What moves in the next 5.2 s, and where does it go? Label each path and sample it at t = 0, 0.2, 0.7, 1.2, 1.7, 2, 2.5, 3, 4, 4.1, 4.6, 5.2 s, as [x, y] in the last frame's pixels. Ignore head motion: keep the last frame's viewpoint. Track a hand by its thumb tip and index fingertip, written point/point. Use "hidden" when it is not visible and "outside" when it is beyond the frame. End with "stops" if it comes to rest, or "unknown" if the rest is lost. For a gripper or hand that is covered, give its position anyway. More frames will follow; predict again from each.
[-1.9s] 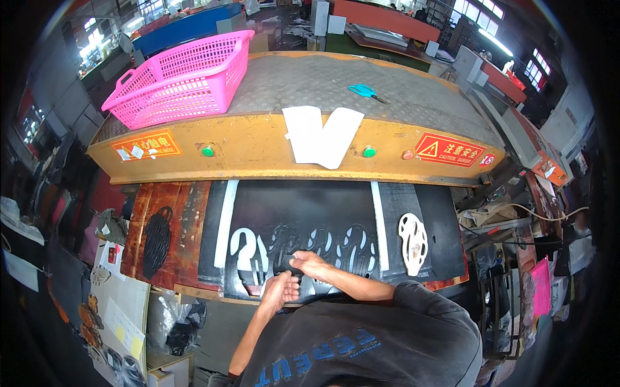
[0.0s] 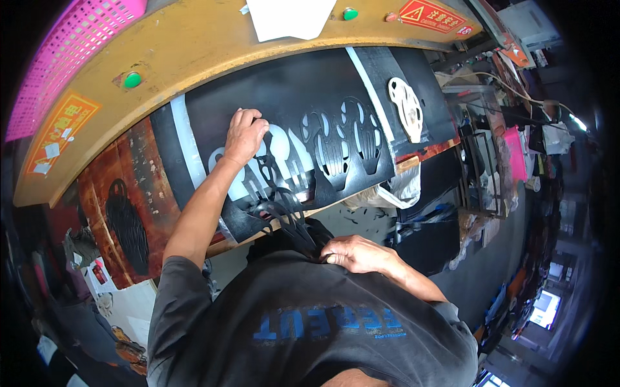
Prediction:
black slotted shoe upper piece: [295, 224] [299, 217] [271, 184] [286, 201] [335, 161] [317, 125] [152, 142] [125, 223] stops
left hand: [266, 128]/[265, 125] [266, 128]/[265, 123] [262, 134]/[261, 128] [275, 135]/[268, 111] [254, 140]/[246, 123] [278, 194]/[271, 175] [247, 220]/[244, 209] [213, 242]/[209, 230] [323, 183]/[310, 180] [321, 176]/[311, 182] [316, 160]/[319, 169] [312, 160]/[315, 168]
right hand: [326, 261]/[322, 256] [341, 243]/[336, 239] [257, 174]/[264, 144] [292, 212]/[292, 200] [317, 133]/[329, 123] [306, 72]/[306, 64] [100, 113]/[115, 108] [134, 258]/[127, 249] [348, 181]/[341, 166] [346, 185]/[337, 168] [346, 192]/[334, 166] [342, 180]/[325, 163]

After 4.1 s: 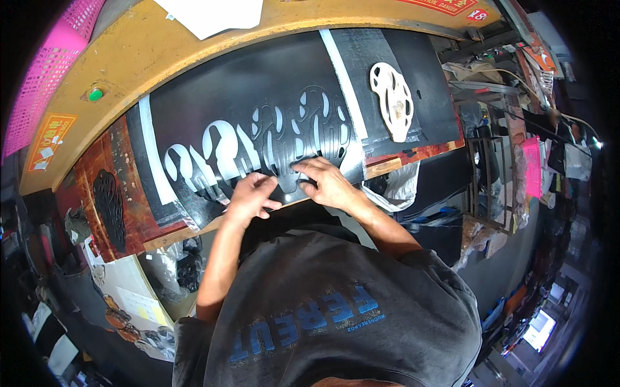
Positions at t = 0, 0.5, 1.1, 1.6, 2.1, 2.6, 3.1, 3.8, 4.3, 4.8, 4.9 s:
left hand: [272, 176]/[267, 180] [267, 159]/[271, 168] [265, 158]/[268, 167] [277, 171]/[272, 169] [308, 181]/[293, 182] [301, 178]/[292, 181] [283, 148]/[290, 154] [296, 150]/[291, 152] [307, 139]/[299, 151] [288, 159]/[285, 169] [294, 156]/[293, 162]
right hand: [305, 186]/[295, 166] [302, 194]/[287, 166] [302, 180]/[279, 161] [297, 138]/[298, 143] [294, 139]/[296, 148] [292, 120]/[292, 127] [317, 158]/[316, 156] [306, 153]/[306, 153] [305, 147]/[302, 149] [304, 142]/[303, 148] [303, 142]/[303, 149]

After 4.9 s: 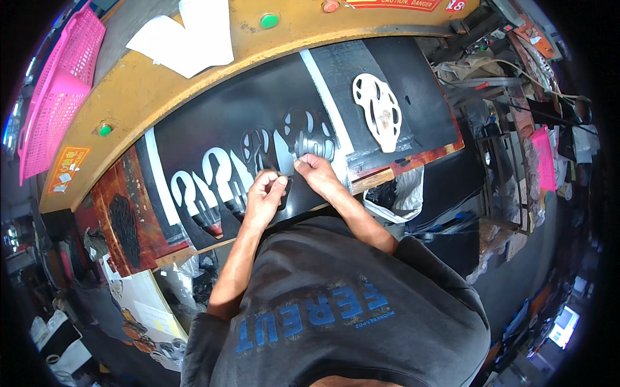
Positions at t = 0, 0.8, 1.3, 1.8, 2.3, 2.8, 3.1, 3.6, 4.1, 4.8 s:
black slotted shoe upper piece: [263, 162] [270, 160] [272, 155] [266, 157] [265, 167] [265, 166] [272, 169] [285, 179] [312, 210] [259, 178]
left hand: [283, 177]/[283, 182] [301, 183]/[296, 176] [301, 181]/[295, 178] [289, 188]/[289, 188] [275, 210]/[274, 205] [291, 207]/[291, 196] [299, 204]/[295, 204] [252, 184]/[247, 186] [263, 164]/[264, 146] [264, 189]/[269, 188]
right hand: [294, 162]/[295, 169] [305, 161]/[307, 162] [305, 156]/[311, 166] [306, 156]/[308, 166] [313, 151]/[319, 161] [292, 148]/[304, 147] [266, 157]/[276, 142] [271, 157]/[270, 142] [325, 240]/[325, 234] [271, 151]/[269, 137]

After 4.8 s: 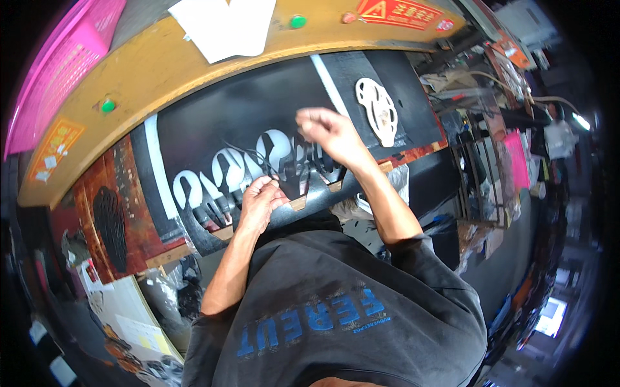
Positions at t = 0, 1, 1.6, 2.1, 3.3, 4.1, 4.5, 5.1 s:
black slotted shoe upper piece: [276, 164] [280, 155] [277, 160] [86, 216] [106, 228] stops
black slotted shoe upper piece: [325, 160] [325, 160] [325, 160] [325, 160] [325, 160] [325, 151] [324, 147] [313, 153]
large black leather sheet: [244, 124] [244, 124] [244, 124] [251, 127] [253, 122] [255, 117] [257, 108] [256, 109]
left hand: [276, 180]/[279, 179] [280, 178]/[281, 179] [272, 181]/[270, 180] [94, 200]/[97, 194] [110, 217]/[98, 215] [307, 181]/[307, 180] [314, 130]/[301, 115] [307, 175]/[303, 176]
right hand: [299, 133]/[293, 123] [294, 180]/[291, 175] [301, 142]/[301, 147] [326, 113]/[331, 115] [330, 113]/[337, 117] [358, 155]/[361, 148] [335, 147]/[331, 143] [330, 164]/[326, 165]

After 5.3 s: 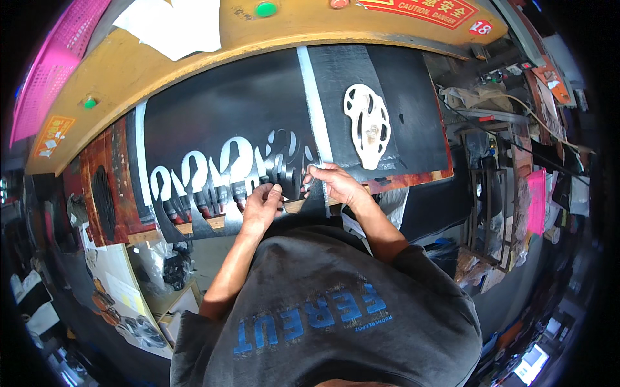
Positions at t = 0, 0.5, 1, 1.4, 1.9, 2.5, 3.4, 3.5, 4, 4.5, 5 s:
black slotted shoe upper piece: [287, 164] [291, 161] [292, 167] [289, 161] [258, 176] [253, 211] [259, 197] [257, 199] [224, 181] [95, 203] [103, 199]
large black leather sheet: [228, 114] [224, 123] [221, 121] [221, 121] [229, 110] [223, 117] [222, 116] [223, 112] [202, 128] stops
left hand: [277, 187]/[275, 186] [277, 185]/[281, 187] [289, 189]/[296, 192] [290, 189]/[301, 181] [242, 207]/[248, 207] [227, 218]/[225, 227] [255, 120]/[254, 138] [254, 120]/[255, 136] [213, 191]/[220, 196] [95, 208]/[96, 200] [115, 209]/[104, 204]
right hand: [308, 168]/[303, 174] [309, 164]/[307, 163] [327, 163]/[335, 160] [295, 183]/[292, 167] [344, 80]/[351, 84] [285, 163]/[289, 164] [288, 190]/[291, 189] [292, 172]/[295, 166] [237, 127]/[241, 111] [97, 151]/[100, 138] [237, 179]/[236, 178]

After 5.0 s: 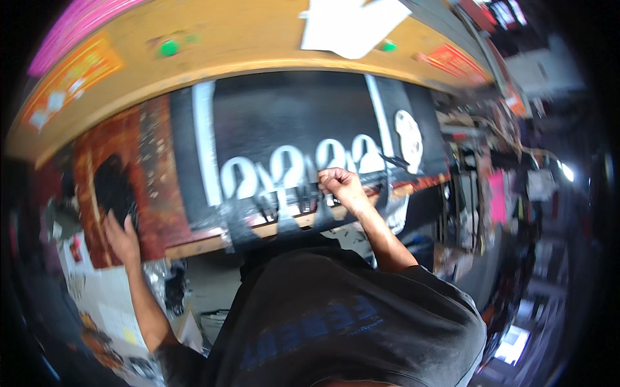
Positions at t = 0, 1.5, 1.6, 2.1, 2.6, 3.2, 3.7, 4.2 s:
large black leather sheet: [295, 128] [295, 120] [292, 118] [281, 131] [264, 121] [325, 109] [306, 113] [292, 113]
white cutting die: [409, 140] [416, 145] [439, 154] [438, 175] [403, 131] [392, 140] [397, 139] [393, 131]
left hand: [127, 216]/[110, 209] [192, 216]/[189, 222] [199, 217]/[200, 226] [196, 229]/[200, 239] [188, 218]/[177, 225] [367, 117]/[368, 113] [364, 118]/[365, 113] [362, 115]/[362, 110]
right hand: [322, 179]/[318, 179] [410, 145]/[414, 134] [435, 149]/[429, 141] [447, 173]/[436, 162] [389, 142]/[397, 128] [385, 115]/[383, 116] [388, 121]/[385, 120] [383, 151]/[393, 132]

